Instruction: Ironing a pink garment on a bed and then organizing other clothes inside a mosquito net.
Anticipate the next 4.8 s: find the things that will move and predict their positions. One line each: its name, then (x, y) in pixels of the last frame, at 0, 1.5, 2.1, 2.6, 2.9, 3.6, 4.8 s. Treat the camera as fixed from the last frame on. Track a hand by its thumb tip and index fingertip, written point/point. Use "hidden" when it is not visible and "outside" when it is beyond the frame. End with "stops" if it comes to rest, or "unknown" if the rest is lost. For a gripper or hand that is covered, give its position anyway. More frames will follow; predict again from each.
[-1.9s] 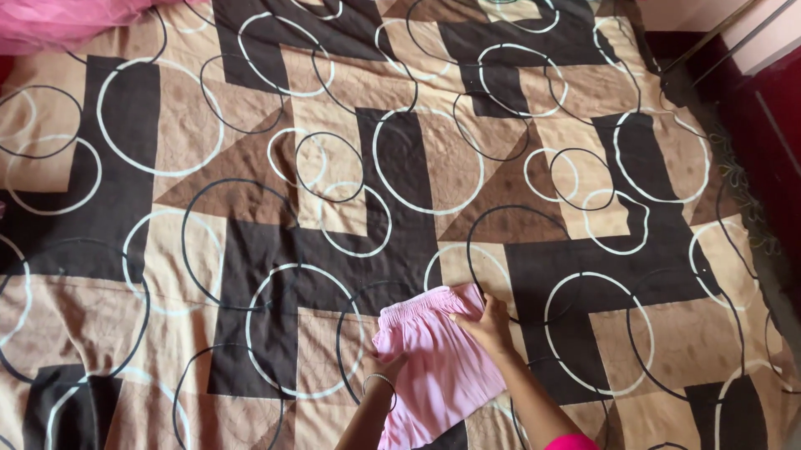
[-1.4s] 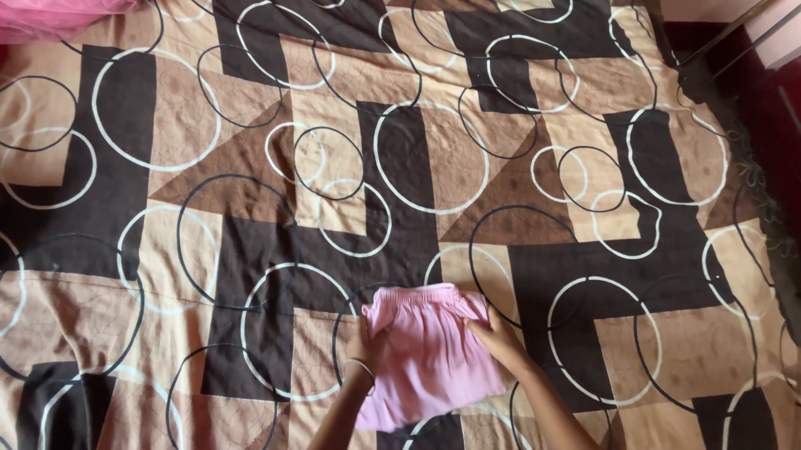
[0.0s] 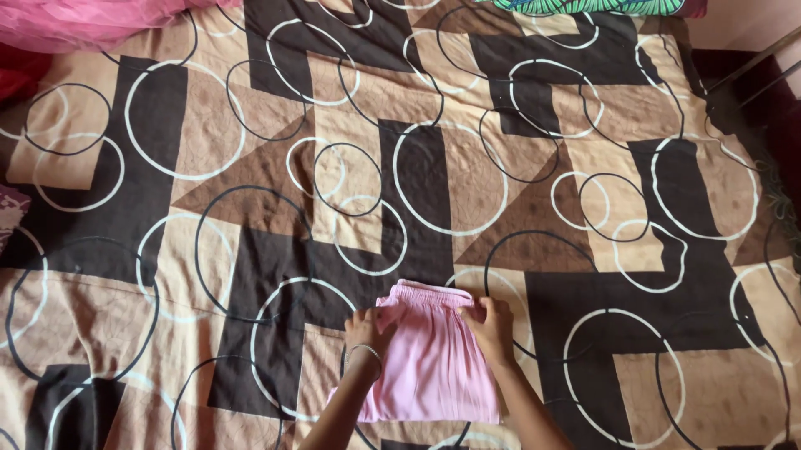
folded pink garment: (429, 354) (409, 294) (236, 258) (138, 215) (136, 215) (25, 341) outside
left hand: (394, 326)/(376, 311) (356, 271)/(350, 262) (167, 242)/(164, 223) (67, 188)/(65, 177) (53, 191)/(49, 179) outside outside
right hand: (461, 310)/(481, 300) (460, 287)/(462, 264) (288, 240)/(297, 218) (195, 189)/(215, 169) (197, 185)/(219, 168) (80, 298)/(99, 267) outside

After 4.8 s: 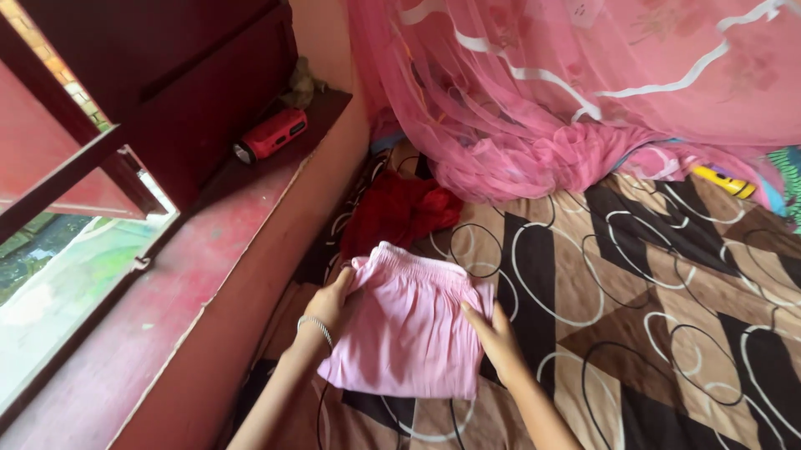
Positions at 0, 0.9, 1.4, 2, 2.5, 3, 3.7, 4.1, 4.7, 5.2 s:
folded pink garment: (409, 325) (397, 295) (400, 303) (400, 303) (400, 303) (400, 303) (400, 303) hidden hidden hidden
left hand: (361, 290)/(353, 276) (407, 307)/(399, 273) (409, 326)/(399, 286) (401, 379)/(379, 338) outside/(337, 446) outside unknown
right hand: (465, 307)/(465, 301) (418, 307)/(442, 283) (444, 326)/(465, 305) (442, 369)/(460, 340) (420, 445)/(430, 396) outside unknown

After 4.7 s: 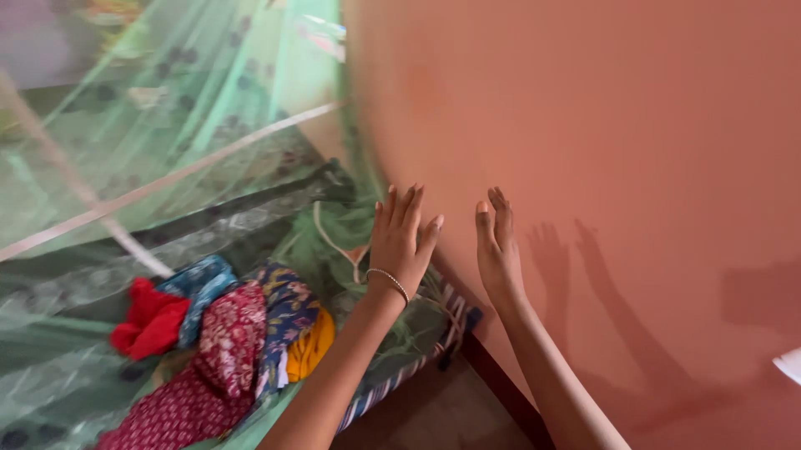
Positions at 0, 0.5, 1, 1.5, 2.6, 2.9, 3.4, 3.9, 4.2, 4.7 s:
small bright red garment: (149, 320) (149, 320) (149, 320) (149, 320) (149, 320) (149, 320) (205, 271) (205, 258) (249, 284) (273, 263)
left hand: (438, 222)/(418, 186) (366, 221)/(340, 196) (287, 275)/(261, 264) (286, 318)/(273, 315) (272, 333)/(262, 335) (250, 315)/(244, 320) (210, 302)/(217, 312) (234, 302)/(226, 301) (280, 338)/(273, 334) (255, 314)/(277, 314)
right hand: (483, 207)/(495, 190) (420, 188)/(423, 175) (360, 219)/(364, 210) (335, 290)/(340, 289) (313, 311)/(304, 291) (316, 319)/(307, 299) (321, 327)/(314, 308) (320, 323)/(313, 307) (303, 300)/(298, 313) (292, 275)/(286, 273)

